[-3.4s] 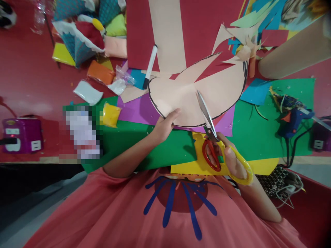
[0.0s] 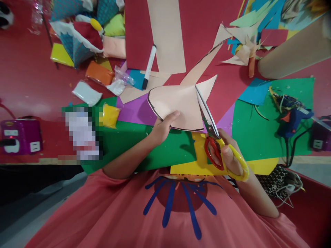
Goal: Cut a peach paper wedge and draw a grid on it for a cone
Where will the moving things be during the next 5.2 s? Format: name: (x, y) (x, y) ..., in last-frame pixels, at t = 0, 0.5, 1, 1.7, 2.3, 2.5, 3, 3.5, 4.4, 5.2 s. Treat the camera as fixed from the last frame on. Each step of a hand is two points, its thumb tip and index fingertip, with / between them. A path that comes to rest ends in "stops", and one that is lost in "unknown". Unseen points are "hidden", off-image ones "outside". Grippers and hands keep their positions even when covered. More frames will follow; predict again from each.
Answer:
scissors with red and yellow handles: (215, 135) (257, 120) (237, 73) (224, 69) stops
large peach paper with black outline: (178, 105) (154, 68) (175, 16) (172, 39) stops
small peach paper wedge: (207, 90) (194, 98) (194, 98) (194, 95) (184, 80) (198, 107) (193, 114) (189, 111) (195, 113) (191, 115)
orange marker: (252, 62) (252, 62) (252, 62) (252, 59) (247, 63) (230, 78) (213, 107) (210, 112) (226, 92) (226, 91)
left hand: (179, 111)/(179, 103) (160, 72)/(144, 45) (155, 20)/outside (190, 107)/(186, 84) (172, 92)/(177, 82) (183, 113)/(195, 104) (195, 115)/(195, 98) (191, 115)/(195, 108) (191, 116)/(196, 109) unknown
right hand: (223, 147)/(207, 140) (247, 122)/(242, 121) (230, 86)/(236, 71) (249, 69)/(253, 58) (251, 70)/(231, 64) (228, 79)/(225, 76) (218, 93)/(201, 105) (200, 108)/(197, 107) (239, 78)/(213, 83) (235, 82)/(216, 84)

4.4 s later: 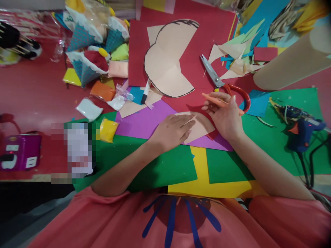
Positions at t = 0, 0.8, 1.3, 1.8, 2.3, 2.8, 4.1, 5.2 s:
small peach paper wedge: (193, 126) (188, 128) (194, 128) (190, 123) (187, 126) (187, 130) stops
orange marker: (221, 104) (220, 103) (220, 102) (219, 103) (225, 112) (214, 114) stops
right hand: (235, 90)/(210, 96) (231, 94)/(212, 96) (227, 95)/(212, 95) (222, 95)/(212, 98) (221, 105)/(213, 105) (204, 110)/(203, 113) (202, 112)/(207, 119) (204, 112)/(207, 120)

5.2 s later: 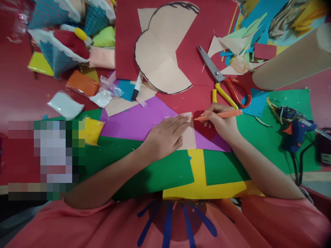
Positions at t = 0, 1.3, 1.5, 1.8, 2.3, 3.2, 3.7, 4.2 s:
small peach paper wedge: (184, 130) (183, 127) (183, 123) (182, 120) stops
orange marker: (219, 116) (219, 118) (220, 116) (218, 118) (216, 117) (217, 121) (217, 124) (215, 126)
left hand: (180, 133)/(191, 122) (180, 132)/(190, 119) (181, 133)/(188, 116) (179, 131)/(190, 120) (173, 131)/(193, 128) (177, 131)/(192, 118) stops
right hand: (203, 112)/(205, 120) (203, 114)/(205, 122) (205, 108)/(200, 111) (199, 111)/(201, 118) (198, 112)/(203, 121) (199, 120)/(205, 128) (199, 124)/(206, 131) (197, 128)/(208, 134)

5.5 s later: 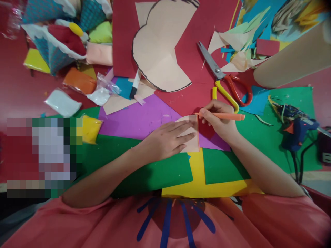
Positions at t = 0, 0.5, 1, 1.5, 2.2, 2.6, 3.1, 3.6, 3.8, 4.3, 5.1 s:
small peach paper wedge: (187, 134) (187, 134) (187, 133) (187, 133) (187, 129) (187, 129) (187, 129) (187, 125) (187, 124) (186, 124) (183, 118)
left hand: (185, 144)/(195, 134) (185, 143)/(195, 134) (185, 143)/(194, 134) (185, 143)/(194, 135) (184, 138)/(191, 126) (184, 138)/(190, 126) (184, 138)/(190, 126) (183, 136)/(191, 122) (183, 135)/(191, 121) (183, 135)/(191, 121) (179, 128)/(187, 118)
right hand: (199, 109)/(204, 116) (198, 110)/(206, 118) (198, 111)/(205, 119) (198, 112)/(204, 120) (196, 112)/(202, 119) (196, 114)/(202, 121) (197, 115)/(207, 123) (196, 112)/(206, 122) (194, 112)/(205, 122) (197, 116)/(208, 124) (202, 111)/(202, 118)

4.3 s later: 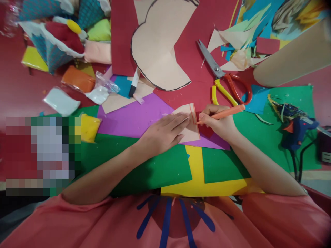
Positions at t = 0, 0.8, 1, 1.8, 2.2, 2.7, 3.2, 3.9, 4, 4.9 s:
small peach paper wedge: (186, 123) (182, 117) stops
orange marker: (221, 115) (222, 116) (219, 118) (216, 117) (216, 117) (217, 116) (217, 117) (215, 121) (214, 121) (225, 113)
left hand: (182, 134)/(190, 120) (178, 127)/(187, 117) (179, 128)/(188, 118) stops
right hand: (196, 115)/(207, 124) (201, 110)/(201, 117) (197, 113)/(203, 118) (194, 112)/(204, 121) (193, 111)/(204, 120) (194, 112)/(206, 122) (195, 115)/(207, 123) (194, 117)/(205, 126) (195, 119)/(205, 126) (202, 114)/(208, 124)

